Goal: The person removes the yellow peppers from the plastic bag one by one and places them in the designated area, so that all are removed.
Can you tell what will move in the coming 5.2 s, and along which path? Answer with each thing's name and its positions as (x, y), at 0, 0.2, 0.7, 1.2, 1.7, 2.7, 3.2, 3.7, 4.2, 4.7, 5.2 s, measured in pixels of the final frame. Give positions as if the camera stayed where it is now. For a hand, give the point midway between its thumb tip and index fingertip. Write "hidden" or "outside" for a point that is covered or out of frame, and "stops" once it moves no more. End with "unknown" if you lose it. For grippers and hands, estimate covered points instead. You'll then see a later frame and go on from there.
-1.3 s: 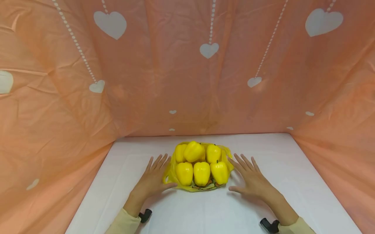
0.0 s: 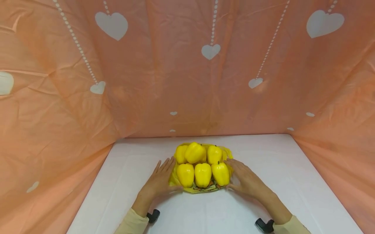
yellow bell pepper: (220, 174) (220, 174) (220, 174) (222, 171) (228, 164) (239, 150) stops
right hand: (223, 174) (223, 174) (222, 174) (225, 171) (232, 165) (241, 151) (241, 148) (241, 148) (241, 147) (235, 146) (219, 150)

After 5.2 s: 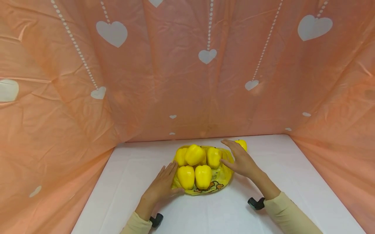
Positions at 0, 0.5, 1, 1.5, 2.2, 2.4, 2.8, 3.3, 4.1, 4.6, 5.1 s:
yellow bell pepper: (195, 155) (195, 155) (195, 155) (195, 155) (192, 155) (192, 154) (193, 154) (195, 153) (212, 151) (225, 150) (237, 147)
right hand: (219, 151) (206, 156) (196, 158) (194, 157) (191, 155) (191, 155) (191, 155) (195, 154) (213, 153) (226, 151) (239, 148)

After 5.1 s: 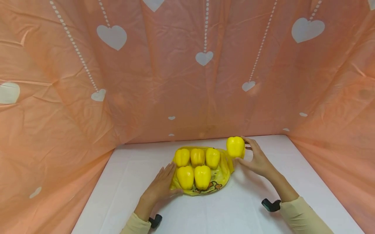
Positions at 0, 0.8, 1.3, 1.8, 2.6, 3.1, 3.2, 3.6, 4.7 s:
yellow bell pepper: (236, 147) (249, 142) (253, 143) (255, 146) (253, 148) stops
right hand: (237, 148) (250, 144) (255, 144) (256, 146) (254, 148) (253, 150) (253, 150) (254, 149) (248, 151)

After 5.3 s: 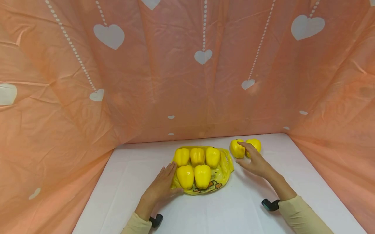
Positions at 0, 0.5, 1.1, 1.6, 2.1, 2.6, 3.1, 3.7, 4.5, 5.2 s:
yellow bell pepper: (213, 157) (213, 157) (213, 157) (213, 157) (213, 156) (212, 155) (213, 156) (214, 155) (227, 153) (242, 150)
right hand: (235, 152) (226, 156) (217, 158) (214, 157) (212, 157) (211, 156) (213, 156) (215, 156) (228, 154) (244, 150)

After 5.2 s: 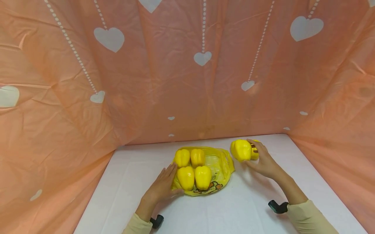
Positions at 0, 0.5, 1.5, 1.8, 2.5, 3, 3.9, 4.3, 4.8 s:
yellow bell pepper: (242, 151) (255, 147) (270, 144) (272, 145) (270, 148) stops
right hand: (244, 152) (256, 149) (270, 145) (271, 146) (270, 150) (270, 150) (271, 150) (266, 150) (253, 152)

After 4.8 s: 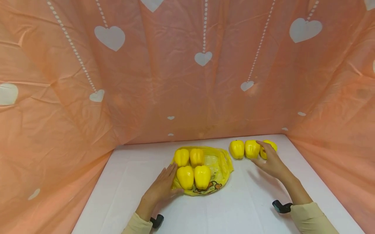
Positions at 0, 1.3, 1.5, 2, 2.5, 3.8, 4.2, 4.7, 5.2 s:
yellow bell pepper: (202, 177) (202, 177) (202, 177) (202, 177) (202, 177) (211, 171) (218, 169) (229, 166) (238, 166)
right hand: (252, 151) (215, 168) (211, 171) (205, 176) (202, 176) (211, 171) (219, 169) (229, 167) (239, 166)

